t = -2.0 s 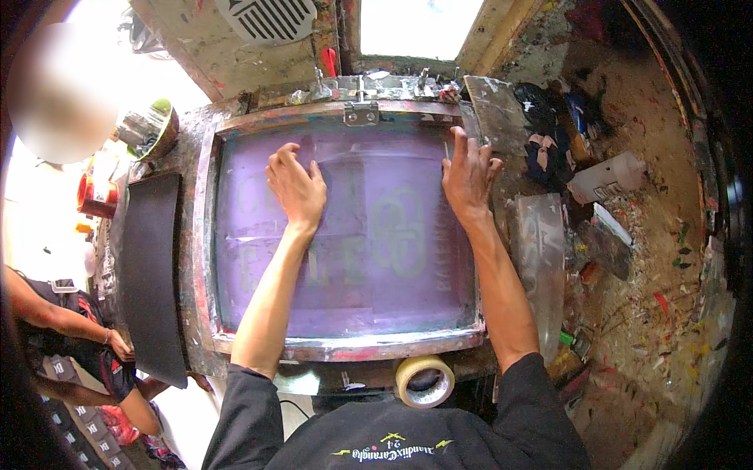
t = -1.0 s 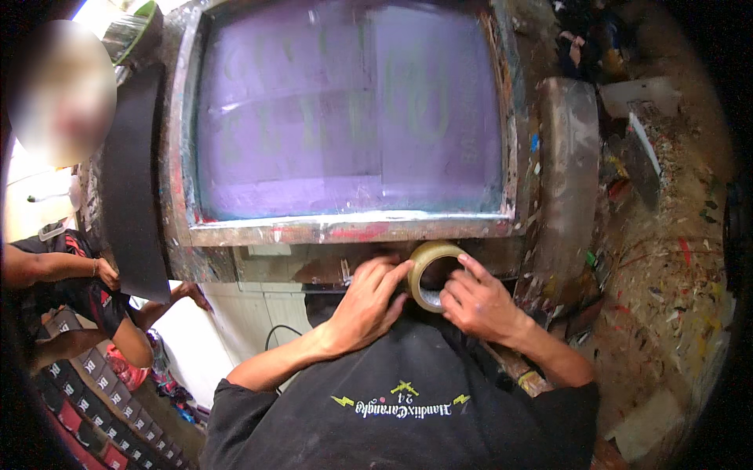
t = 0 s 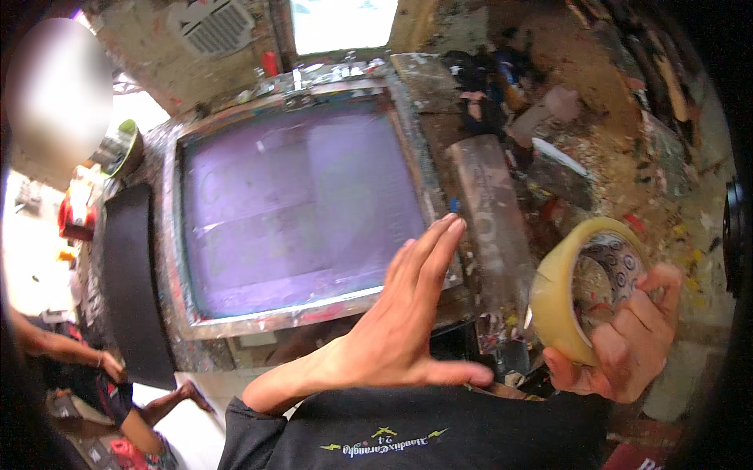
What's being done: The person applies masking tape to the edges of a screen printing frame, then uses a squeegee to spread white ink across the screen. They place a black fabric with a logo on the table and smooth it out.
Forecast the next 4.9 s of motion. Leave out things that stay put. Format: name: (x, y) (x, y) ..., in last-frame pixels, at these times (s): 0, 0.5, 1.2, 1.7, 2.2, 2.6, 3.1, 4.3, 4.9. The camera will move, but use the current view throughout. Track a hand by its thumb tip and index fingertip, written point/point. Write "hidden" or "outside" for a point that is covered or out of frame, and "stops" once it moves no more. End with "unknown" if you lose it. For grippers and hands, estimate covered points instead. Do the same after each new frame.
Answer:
roll of clear packing tape: (591, 290) (643, 276) (583, 254) (577, 243) (514, 311) (589, 342) (598, 357) (472, 272) (434, 276)
strip of clear tape: (421, 332) (539, 265) (405, 249) (349, 235) (334, 304) (288, 429) (286, 442) (383, 394) (333, 386)
left hand: (478, 380)/(452, 225) (462, 299)/(471, 264) (252, 235)/(262, 234) (176, 234)/(186, 226) (121, 237)/(123, 249) (66, 337)/(71, 347) (66, 341)/(71, 346) (373, 379)/(380, 377) (311, 429)/(344, 418)
right hand: (550, 350)/(600, 337) (614, 333)/(659, 311) (586, 267)/(603, 243) (569, 247)/(589, 237) (503, 349)/(526, 306) (521, 413)/(538, 415) (531, 423)/(530, 455) (468, 288)/(475, 265) (429, 287)/(432, 263)

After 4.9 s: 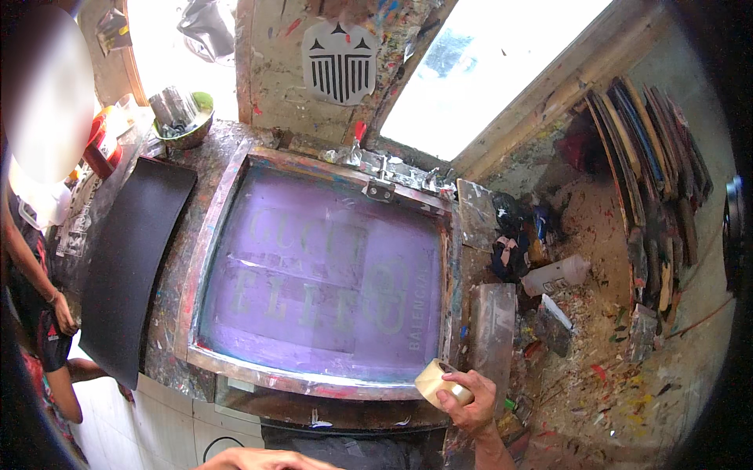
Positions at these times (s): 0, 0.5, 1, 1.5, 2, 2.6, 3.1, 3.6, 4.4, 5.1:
roll of clear packing tape: (441, 385) (444, 378) (448, 375) (459, 381) (428, 391) (480, 426) (477, 419) (416, 417) stops
strip of clear tape: (329, 454) (293, 436) (184, 341) (208, 76) hidden hidden hidden hidden hidden hidden
strip of clear tape: hidden hidden hidden hidden hidden (346, 407) outside (251, 461) (441, 240) (386, 209)
left hand: outside (277, 392)/(313, 414) (200, 329)/(208, 319) (195, 84)/(193, 78) (409, 420)/(416, 369) (196, 332)/(195, 336) (87, 396)/(99, 407) (160, 322)/(168, 319) (383, 221)/(381, 218) (336, 210)/(337, 188)
right hand: (439, 394)/(447, 376) (442, 384)/(451, 367) (449, 381)/(458, 365) (458, 386)/(467, 368) (412, 407)/(423, 386) (463, 447)/(467, 413) (451, 456)/(454, 448) (384, 452)/(387, 433) (484, 272)/(487, 273) (432, 229)/(441, 212)

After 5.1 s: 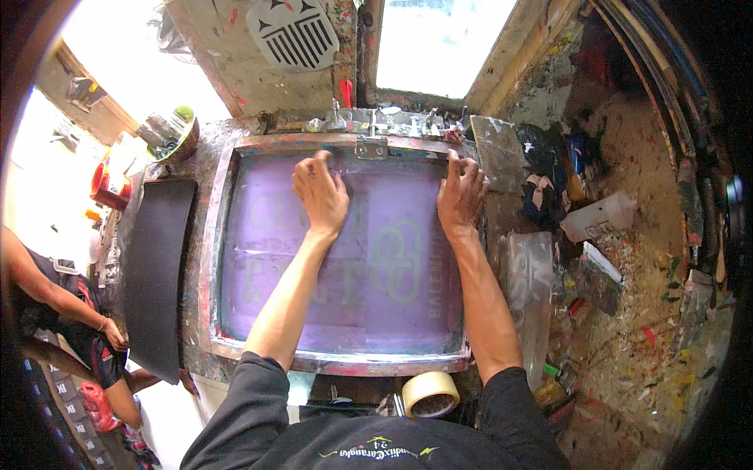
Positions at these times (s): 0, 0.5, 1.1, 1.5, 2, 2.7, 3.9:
roll of clear packing tape: (431, 395) (431, 395) (414, 427) outside (575, 367) (583, 360) (583, 360)
strip of clear tape: hidden hidden (377, 410) outside (243, 410) (375, 186) (381, 167)
left hand: (336, 176)/(329, 154) (373, 308)/(378, 277) (347, 404)/(351, 398) (106, 408)/(113, 415) (197, 329)/(208, 318) (279, 190)/(278, 183) (326, 165)/(310, 149)
right hand: (448, 176)/(452, 156) (437, 219)/(448, 212) (410, 456)/(425, 431) outside (579, 365)/(575, 365) (442, 204)/(444, 200) (444, 169)/(449, 170)

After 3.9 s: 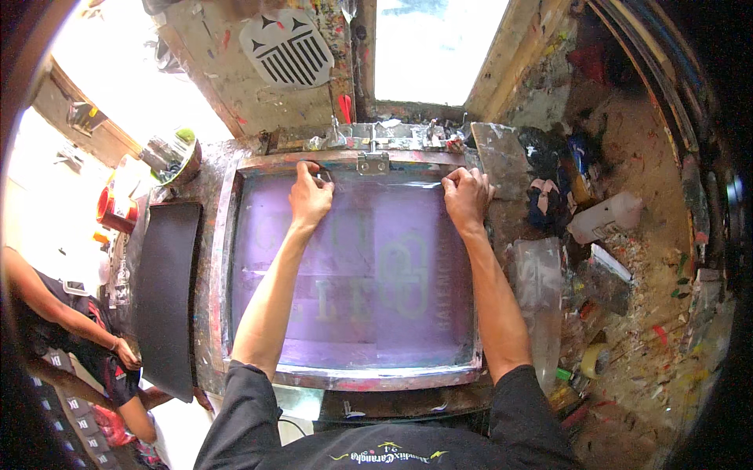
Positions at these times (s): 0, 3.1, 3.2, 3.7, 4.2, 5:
purple screen printing frame: (353, 270) (371, 105) (406, 243) (362, 265) stops
transparent sheet with BOSS logo: (538, 308) (424, 326) (427, 340) (447, 311) (436, 306) (441, 305)
left hand: (331, 183)/(314, 167) (136, 180)/(99, 154) (191, 300)/(141, 271) (313, 379)/(292, 360) (315, 378)/(290, 358) (317, 379)/(295, 360)
right hand: (448, 180)/(453, 181) (522, 366)/(534, 366) (519, 368)/(528, 370) (522, 369)/(529, 381) (525, 272)/(535, 275) (512, 307)/(521, 287)

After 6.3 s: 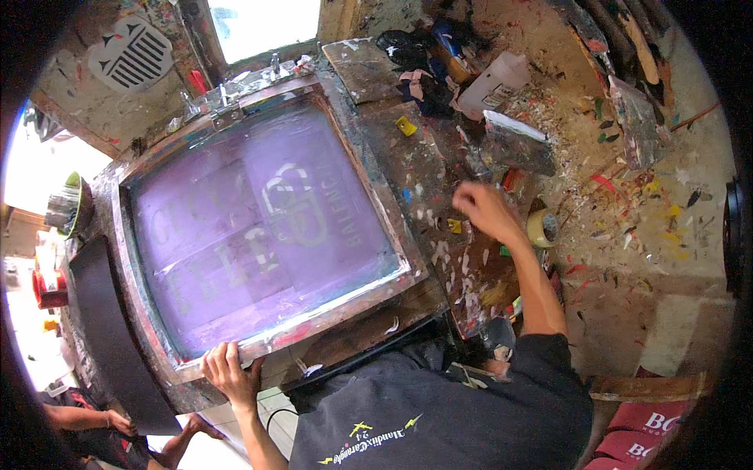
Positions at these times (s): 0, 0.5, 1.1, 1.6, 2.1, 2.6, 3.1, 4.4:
left hand: (266, 354)/(231, 343) (263, 353)/(229, 344) (261, 355)/(229, 348) (247, 361)/(228, 353) (267, 352)/(233, 343) (270, 351)/(236, 341) (272, 352)/(238, 342) (265, 360)/(237, 350)
right hand: (455, 201)/(457, 195) (455, 232)/(454, 221) (465, 224)/(464, 221) (460, 225)/(464, 222) (423, 155)/(430, 147) (407, 130)/(411, 122) (410, 131)/(411, 128) (412, 140)/(432, 141)

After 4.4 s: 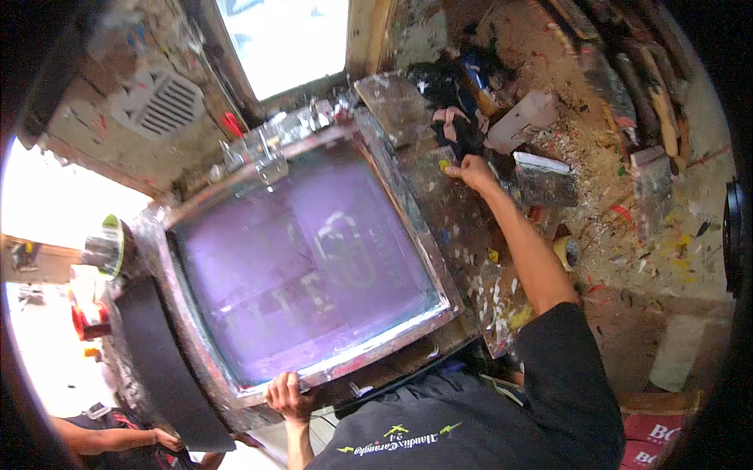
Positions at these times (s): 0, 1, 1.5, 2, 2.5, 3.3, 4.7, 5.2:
black plastic ink bag: (435, 85) (435, 85) (432, 83) (432, 178) (366, 213) (344, 176) (345, 174) (383, 162)
left hand: (318, 382)/(292, 374) (318, 370)/(286, 366) (327, 374)/(295, 368) (343, 308)/(296, 266) (400, 205)/(387, 182) (390, 166)/(378, 149) (389, 164)/(385, 155) (418, 169)/(403, 151)
right hand: (443, 171)/(461, 171) (444, 129)/(442, 126) (435, 82)/(438, 76) (460, 97)/(452, 90) (329, 177)/(353, 168) (322, 182)/(333, 171) (315, 182)/(322, 177) (359, 151)/(371, 149)

